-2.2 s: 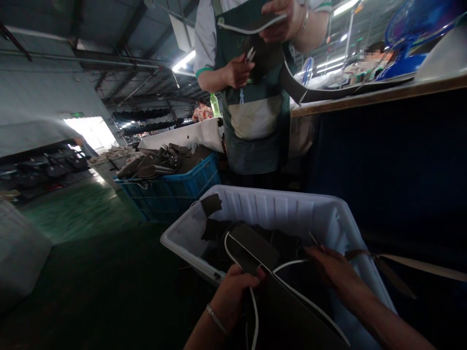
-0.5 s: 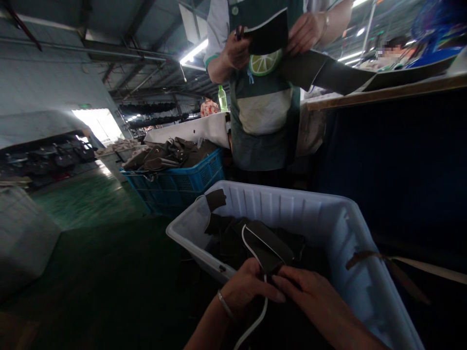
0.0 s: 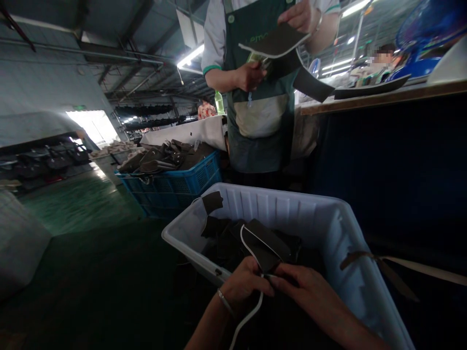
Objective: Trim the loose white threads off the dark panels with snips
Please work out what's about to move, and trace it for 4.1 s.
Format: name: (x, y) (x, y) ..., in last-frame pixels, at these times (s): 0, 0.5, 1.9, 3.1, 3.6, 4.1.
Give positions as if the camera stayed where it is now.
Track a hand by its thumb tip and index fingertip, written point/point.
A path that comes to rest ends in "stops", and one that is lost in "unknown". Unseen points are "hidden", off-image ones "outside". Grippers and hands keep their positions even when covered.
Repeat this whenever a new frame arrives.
linked dark panels with white piping: (269, 264) (272, 262) (275, 265) (274, 263) (284, 300) (289, 296)
left hand: (274, 298)/(293, 279) (277, 300)/(299, 283) (271, 295)/(288, 284) (293, 311)/(297, 280) (274, 285)/(270, 248) (277, 295)/(283, 287)
right hand: (272, 276)/(274, 288) (278, 279)/(275, 288) (280, 282)/(286, 301) (272, 283)/(279, 302) (272, 272)/(274, 288) (285, 260)/(283, 280)

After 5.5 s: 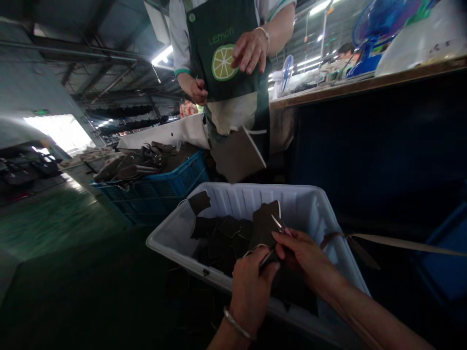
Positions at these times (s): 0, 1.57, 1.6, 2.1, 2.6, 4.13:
pink-handled thread snips: (282, 227) (278, 285) (282, 278) (298, 272) (296, 288) hidden
linked dark panels with white piping: (267, 238) (193, 275) (190, 276) (279, 300) (295, 315) (285, 297)
left hand: (275, 266)/(279, 265) (127, 244)/(124, 231) (134, 243)/(126, 232) (270, 291)/(271, 248) (294, 313)/(292, 269) (279, 276)/(286, 269)
right hand: (271, 232)/(282, 251) (264, 297)/(270, 308) (268, 292)/(275, 305) (287, 282)/(296, 294) (299, 284)/(299, 303) (294, 277)/(280, 273)

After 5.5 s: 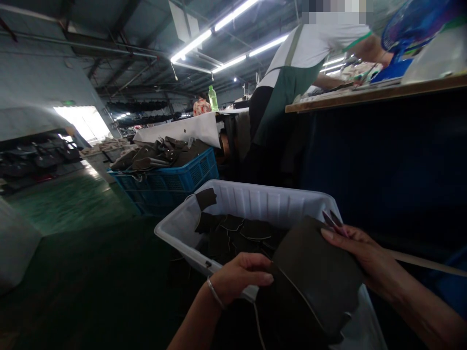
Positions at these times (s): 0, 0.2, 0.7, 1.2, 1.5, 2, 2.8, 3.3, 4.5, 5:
pink-handled thread snips: (336, 226) hidden hidden hidden hidden hidden (320, 236) hidden hidden hidden
linked dark panels with white piping: (306, 280) (304, 288) (291, 295) (290, 295) (291, 299) (291, 296) (307, 287) (266, 305) (271, 297) (271, 301)
left hand: (274, 286)/(279, 276) (282, 279)/(285, 276) (284, 276)/(291, 266) (290, 280)/(294, 270) (288, 281)/(288, 274) (287, 277)/(290, 265) (279, 304)/(281, 298) (274, 287)/(276, 275) (279, 282)/(275, 265) (283, 275)/(282, 262)
right hand: (317, 235)/(316, 242) (312, 234)/(316, 242) (289, 256)/(292, 282) (284, 257)/(285, 279) (282, 258)/(289, 279) (283, 258)/(287, 277) (307, 244)/(311, 251) (277, 268)/(282, 300) (276, 267)/(283, 292) (275, 268)/(283, 292)

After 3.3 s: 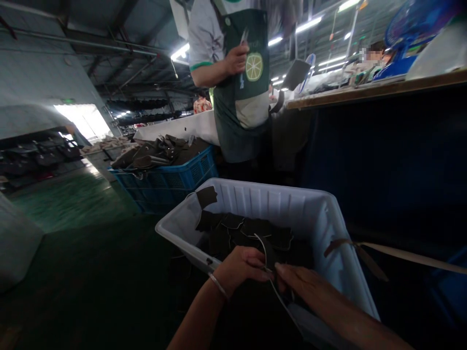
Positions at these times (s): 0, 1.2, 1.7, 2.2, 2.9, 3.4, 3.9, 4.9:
pink-handled thread snips: hidden hidden hidden hidden hidden (287, 264) (289, 263) (303, 260)
linked dark panels with white piping: (266, 299) (272, 292) (271, 296) (271, 296) (272, 299) (285, 299) (287, 297) (288, 291)
left hand: (275, 282)/(277, 270) (280, 277)/(276, 261) (284, 270)/(283, 258) (278, 270)/(279, 255) (280, 280)/(277, 268) (281, 271)/(280, 257) (283, 271)/(282, 254) (285, 267)/(281, 244)
right hand: (277, 264)/(282, 295) (276, 263)/(284, 288) (275, 263)/(284, 288) (276, 259)/(281, 285) (278, 264)/(288, 291) (285, 266)/(287, 284) (288, 265)/(289, 282) (289, 264)/(289, 272)

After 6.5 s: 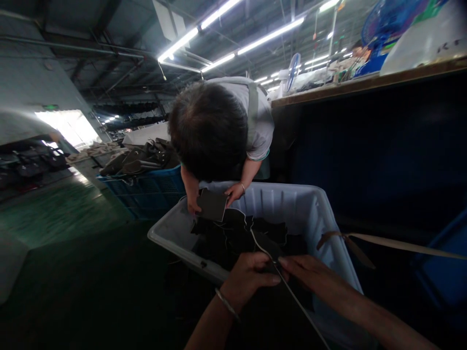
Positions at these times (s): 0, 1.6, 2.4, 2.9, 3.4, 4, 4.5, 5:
pink-handled thread snips: hidden hidden hidden hidden hidden (296, 327) (295, 320) (297, 316)
left hand: (282, 283)/(289, 274) (220, 347)/(220, 333) (233, 317)/(233, 306) outside outside outside outside outside
right hand: (280, 257)/(286, 283) (272, 302)/(271, 296) unknown

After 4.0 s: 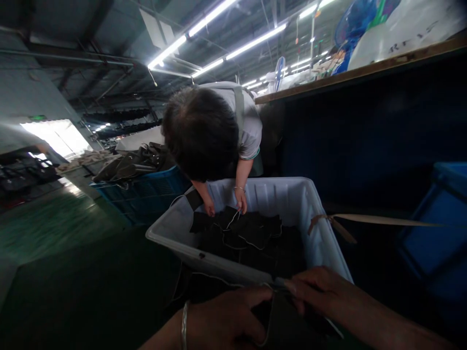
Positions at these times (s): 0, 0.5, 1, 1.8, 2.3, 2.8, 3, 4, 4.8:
pink-handled thread snips: (282, 286) (280, 280) (282, 277) (281, 280) (276, 270) (311, 221) (326, 200) hidden hidden
dark panels with long white piping: (286, 321) (284, 316) (288, 311) (292, 313) (285, 305) (288, 289) (275, 245) (271, 235) (273, 228)
left hand: outside outside outside outside outside/(256, 345) (271, 301)/(271, 293) (265, 247)/(269, 247) (272, 231)/(270, 245) (261, 226)/(259, 225)
right hand: (284, 275)/(298, 311) (281, 270)/(295, 304) (284, 269)/(300, 301) (282, 271)/(301, 302) (275, 264)/(292, 290) (276, 237)/(281, 262) (322, 207)/(310, 217) (276, 257)/(284, 288) (271, 262)/(273, 281)

